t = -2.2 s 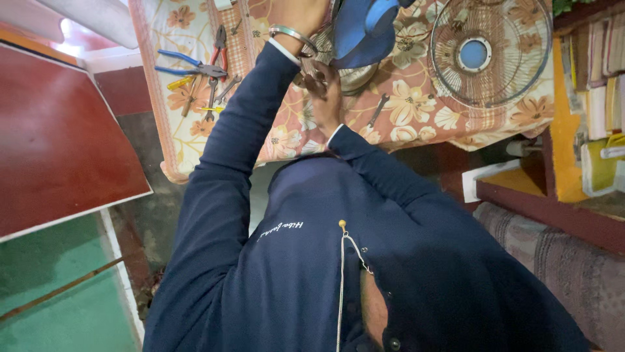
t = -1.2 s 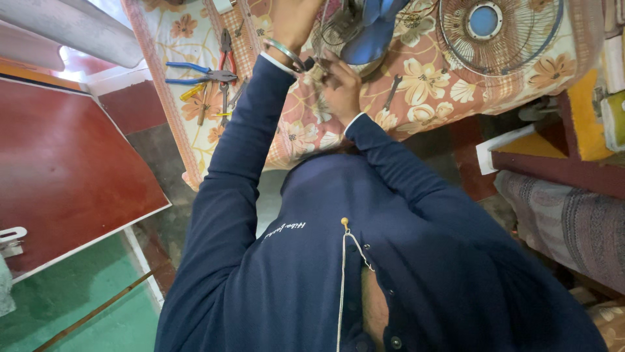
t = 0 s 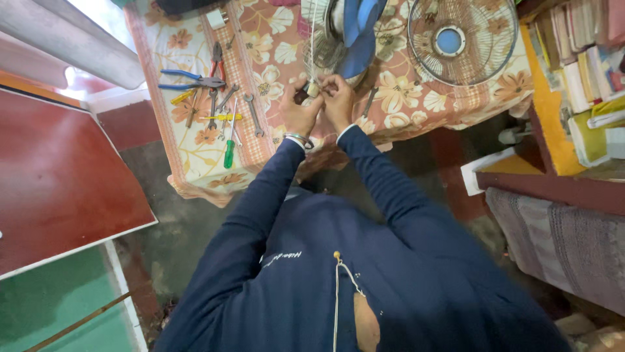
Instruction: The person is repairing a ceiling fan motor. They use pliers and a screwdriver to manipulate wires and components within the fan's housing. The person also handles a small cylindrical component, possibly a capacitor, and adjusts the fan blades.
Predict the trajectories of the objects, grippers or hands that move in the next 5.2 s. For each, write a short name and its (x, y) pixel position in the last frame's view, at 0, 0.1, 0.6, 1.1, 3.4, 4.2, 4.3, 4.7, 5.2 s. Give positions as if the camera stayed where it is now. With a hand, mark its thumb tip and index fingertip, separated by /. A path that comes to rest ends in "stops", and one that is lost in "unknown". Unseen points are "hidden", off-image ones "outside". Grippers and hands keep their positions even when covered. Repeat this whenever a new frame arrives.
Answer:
table fan with blue blades: (342, 34) (342, 32) (339, 47) (324, 63) (326, 80) (330, 83) (329, 83) (328, 80) (329, 77)
left hand: (321, 93)/(306, 78) (323, 91)/(308, 77) (320, 90)/(304, 75) (308, 98)/(302, 85) (320, 104)/(310, 77) (317, 122)/(319, 101) (317, 124)/(319, 103) (315, 125)/(318, 106) (319, 89)/(316, 103)
right hand: (320, 88)/(325, 82) (322, 95)/(323, 80) (302, 53)/(311, 61) (297, 57)/(303, 54) (320, 68)/(322, 74) (326, 83)/(331, 73) (326, 84)/(331, 73) (322, 86)/(326, 72) (326, 89)/(335, 103)

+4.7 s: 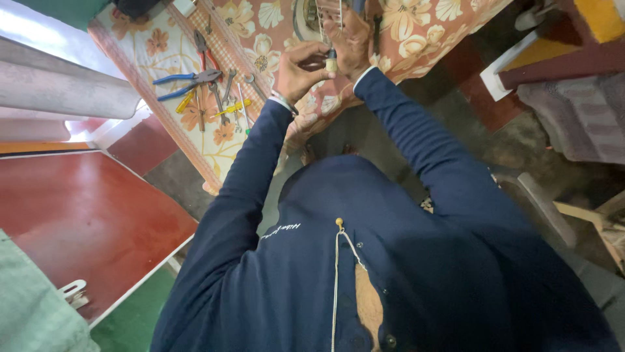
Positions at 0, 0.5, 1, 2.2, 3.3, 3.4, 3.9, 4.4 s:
table fan with blue blades: (330, 15) (330, 11) (337, 4) (309, 20) (346, 38) (351, 39) (356, 39) (363, 41)
left hand: (333, 74)/(328, 51) (324, 30)/(325, 48) (328, 28)/(330, 42) (334, 75)/(330, 84) (335, 42)/(334, 31) (340, 47)/(334, 36) (348, 46)/(343, 32) (352, 56)/(346, 40)
right hand: (326, 24)/(325, 6) (332, 26)/(347, 39) (338, 22)/(352, 36) (305, 11)/(313, 5) (325, 77)/(337, 74) (327, 77)/(331, 76) (344, 76)/(341, 76) (347, 85)/(345, 81)

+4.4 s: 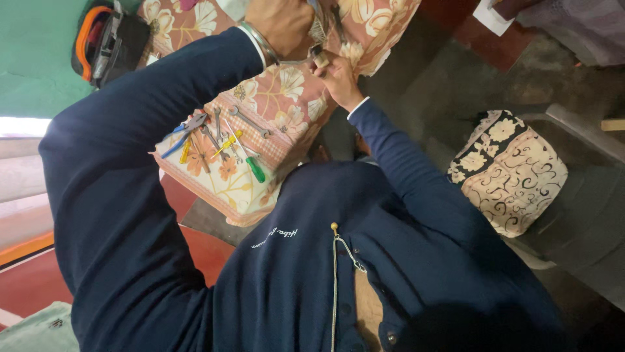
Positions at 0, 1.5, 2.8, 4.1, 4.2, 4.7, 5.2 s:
table fan with blue blades: (314, 20) outside (270, 14) outside outside outside outside
left hand: (307, 39)/(295, 25) (314, 12)/outside (237, 17)/(235, 14) outside outside outside/(220, 3) (284, 18)/(224, 1)
right hand: (316, 70)/(313, 66) (320, 31)/(323, 12) (294, 19)/outside (307, 8)/outside (308, 15)/(315, 8) (293, 15)/(304, 16) (308, 12)/(313, 6)

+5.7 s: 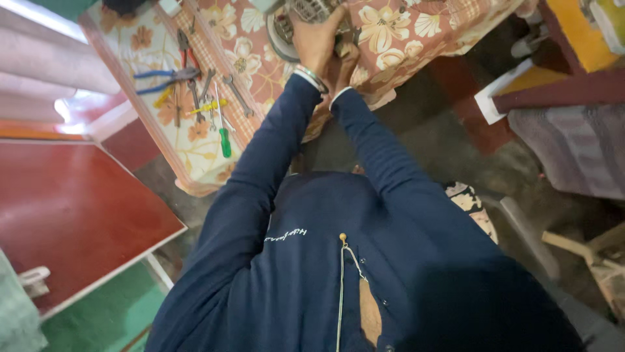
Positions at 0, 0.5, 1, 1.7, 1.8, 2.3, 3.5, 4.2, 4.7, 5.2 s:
table fan with blue blades: (305, 15) (321, 14) (328, 18) (328, 22) (327, 21) (308, 16) (304, 27) (288, 4) (270, 3) outside
left hand: (342, 8)/(305, 5) outside/(311, 4) (321, 4)/(316, 8) (318, 9)/(319, 9) (318, 10)/(321, 9) (311, 18)/(319, 17) (297, 29)/(296, 23) (287, 22)/(287, 23) (257, 53)/(240, 36) (291, 61)/(268, 52)
right hand: (326, 43)/(328, 36) (318, 36)/(322, 29) (321, 35)/(327, 27) (323, 36)/(330, 28) (322, 36)/(330, 29) (329, 40)/(337, 18) (349, 31)/(346, 5) (309, 30)/(306, 9) (291, 29)/(297, 6) outside

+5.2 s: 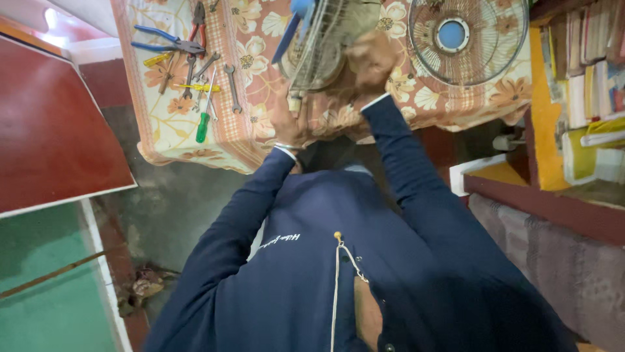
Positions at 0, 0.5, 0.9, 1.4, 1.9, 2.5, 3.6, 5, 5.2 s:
table fan with blue blades: (322, 34) (326, 6) (297, 9) (298, 10) (312, 17) (309, 25) (305, 32) (272, 20) (281, 22)
left hand: (302, 97)/(287, 81) (301, 94)/(289, 82) (237, 60)/(223, 46) (217, 40)/(196, 25) (224, 43)/(229, 32) (201, 41)/(227, 41) (197, 47)/(210, 40) (208, 4)/outside (213, 9)/(209, 3)

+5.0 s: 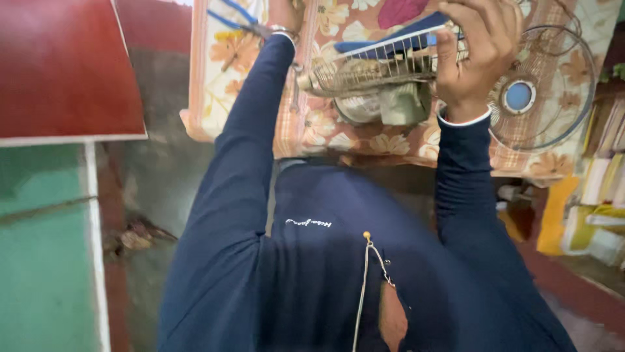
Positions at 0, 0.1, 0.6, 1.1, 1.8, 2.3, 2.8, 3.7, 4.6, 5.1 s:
table fan with blue blades: (386, 68) (392, 69) (400, 79) (413, 89) hidden hidden hidden (443, 58) (492, 36) (498, 45)
long metal bolt: hidden hidden (321, 16) hidden hidden (326, 61) (342, 56) (351, 54) stops
left hand: (299, 2)/outside (300, 7)/outside (315, 21)/(312, 17) (311, 47)/(305, 49) (281, 77)/(287, 74) (304, 60)/(313, 58) (320, 55)/(328, 54) (333, 52)/(339, 54) (335, 48)/(336, 53) (343, 64)/(340, 59)
right hand: (440, 29)/(444, 9) (451, 32)/(455, 10) (447, 65)/(457, 38) (405, 69)/(419, 48) unknown

